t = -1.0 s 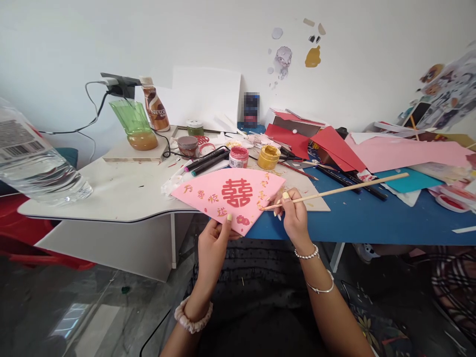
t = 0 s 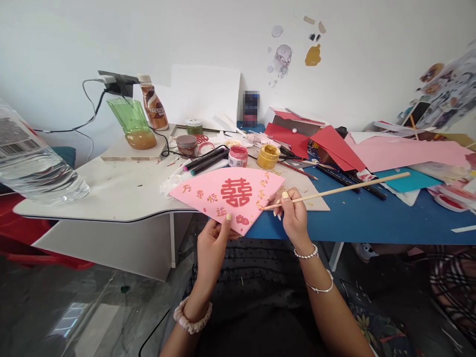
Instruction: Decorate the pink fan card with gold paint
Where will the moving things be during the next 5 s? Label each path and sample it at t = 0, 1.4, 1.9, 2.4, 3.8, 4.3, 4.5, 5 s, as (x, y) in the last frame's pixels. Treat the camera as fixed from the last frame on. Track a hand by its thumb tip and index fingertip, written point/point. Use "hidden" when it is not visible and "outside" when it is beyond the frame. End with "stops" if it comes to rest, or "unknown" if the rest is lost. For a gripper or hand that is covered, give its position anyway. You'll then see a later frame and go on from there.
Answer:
long wooden stick: (335, 190) (344, 205) (338, 195) (336, 195) (335, 195) (331, 193) (331, 186) (327, 189)
right hand: (283, 195)/(281, 206) (308, 189)/(301, 196) (288, 193)/(285, 202) (279, 196)/(278, 206) (277, 198)/(275, 207) (286, 191)/(284, 200) (282, 191)/(281, 199) (278, 196)/(277, 203)

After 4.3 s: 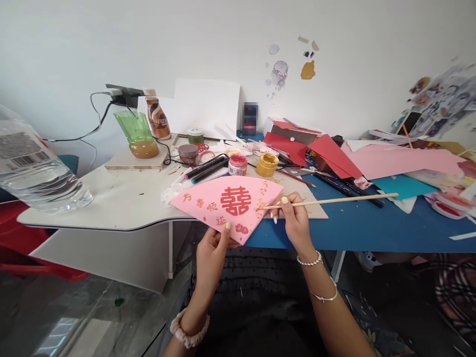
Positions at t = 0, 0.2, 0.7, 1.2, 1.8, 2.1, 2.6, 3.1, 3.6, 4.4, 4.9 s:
long wooden stick: (328, 201) (327, 194) (324, 197) (325, 197) (324, 197) (323, 199) (318, 200) (336, 219) (337, 221) (337, 220) (325, 237)
left hand: (232, 225)/(231, 228) (232, 225)/(231, 226) (232, 225)/(231, 228) (231, 225)/(231, 228) (232, 225)/(230, 229) (232, 225)/(231, 228) (231, 226)/(230, 229) (230, 227)/(229, 230) (225, 228)/(229, 238) (229, 225)/(232, 235) (226, 230)/(227, 237)
right hand: (284, 199)/(283, 208) (281, 199)/(280, 207) (277, 204)/(276, 211) (276, 204)/(274, 211) (276, 204)/(275, 212) (283, 201)/(282, 210) (312, 192)/(308, 200) (309, 194)/(304, 194) (313, 193)/(305, 192) (307, 193)/(301, 194) (316, 194)/(309, 190)

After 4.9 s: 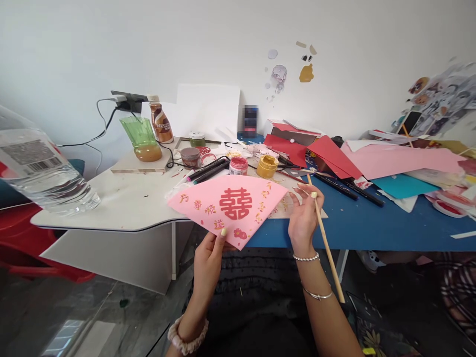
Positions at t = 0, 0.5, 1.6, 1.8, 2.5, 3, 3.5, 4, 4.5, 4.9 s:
pink fan-shaped card: (231, 207) (230, 207) (228, 210) (229, 210) (232, 209) (231, 209) (231, 209) (232, 210) (228, 209) (220, 208)
long wooden stick: (324, 236) (318, 236) (340, 236) (340, 239) (323, 238) (326, 241) (323, 241) (323, 241) (326, 239) (335, 215)
left hand: (227, 230)/(229, 237) (225, 233)/(228, 236) (221, 234)/(220, 228) (222, 234)/(222, 230) (225, 233)/(224, 230) (226, 234)/(225, 228) (224, 232)/(224, 226) (223, 231)/(223, 225) (219, 232)/(217, 228) (213, 231)/(212, 231)
right hand: (314, 194)/(308, 190) (296, 195)/(305, 189) (320, 195)/(308, 193) (317, 195)/(307, 193) (303, 195)/(302, 192) (293, 195)/(301, 192) (293, 196)/(302, 193) (291, 197)/(302, 193) (300, 195)/(304, 192) (316, 195)/(306, 194)

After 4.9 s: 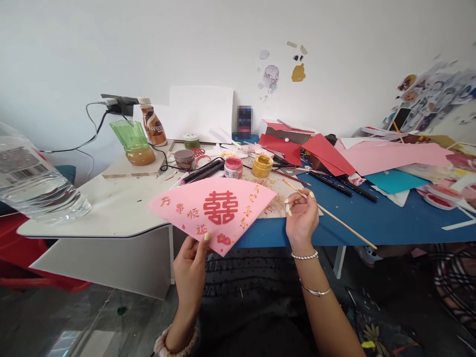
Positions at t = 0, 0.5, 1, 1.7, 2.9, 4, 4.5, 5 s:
pink fan-shaped card: (215, 210) (216, 212) (220, 215) (221, 215) (245, 222) stops
long wooden stick: (329, 213) (331, 222) (322, 221) (330, 226) (316, 199) (312, 204) (325, 201) (334, 204)
left hand: (209, 234)/(208, 234) (209, 235)/(209, 235) (213, 237)/(211, 231) (217, 237)/(214, 231) (223, 210)/(219, 217) (238, 242)/(254, 217) (235, 248)/(252, 226) (235, 247)/(253, 226)
right hand: (310, 194)/(301, 193) (300, 200)/(294, 196) (290, 201)/(285, 196) (293, 202)/(290, 198) (278, 198)/(274, 197) (277, 200)/(273, 198) (280, 196)/(275, 206) (278, 200)/(273, 213)

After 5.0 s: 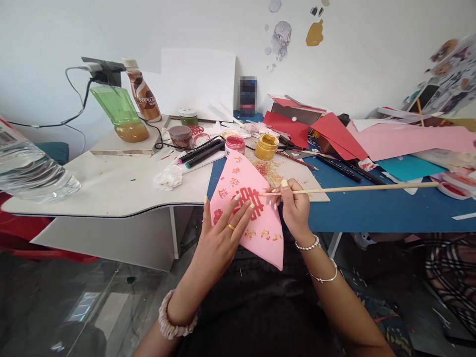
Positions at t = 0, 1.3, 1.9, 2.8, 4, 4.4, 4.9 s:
long wooden stick: (348, 189) (343, 189) (342, 190) (337, 187) stops
left hand: (235, 231)/(255, 210) (240, 233)/(255, 209) (234, 230)/(251, 207) (229, 228)/(242, 201) (223, 229)/(206, 194) (220, 227)/(205, 193) (217, 226)/(200, 192)

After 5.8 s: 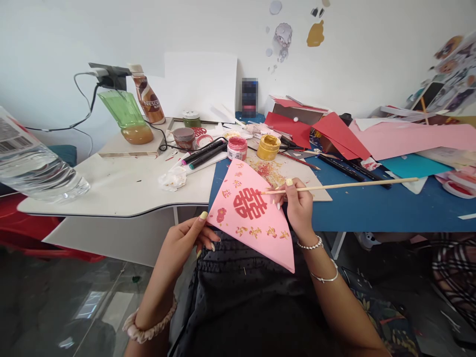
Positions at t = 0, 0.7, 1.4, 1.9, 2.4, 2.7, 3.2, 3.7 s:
pink fan-shaped card: (248, 212) (247, 212) (229, 198) (254, 180) (251, 185) stops
long wooden stick: (339, 185) (339, 186) (328, 187) (405, 215) (360, 233) (356, 235) (284, 274) (274, 279)
crumpled white tissue: (173, 179) (173, 179) (173, 179) (173, 179) (170, 179) (173, 179) (221, 214) (231, 227)
left hand: (212, 215)/(214, 236) (212, 214)/(216, 232) (190, 212)/(198, 225) (243, 209)/(251, 217) (176, 186)/(156, 174) (170, 189)/(164, 179) (211, 226)/(205, 209) (223, 239)/(207, 213)
right hand: (288, 182)/(282, 195) (288, 183)/(282, 195) (307, 177)/(304, 180) (346, 181)/(347, 183) (319, 201)/(319, 198) (310, 206)/(310, 202) (283, 269)/(269, 258) (282, 285)/(259, 286)

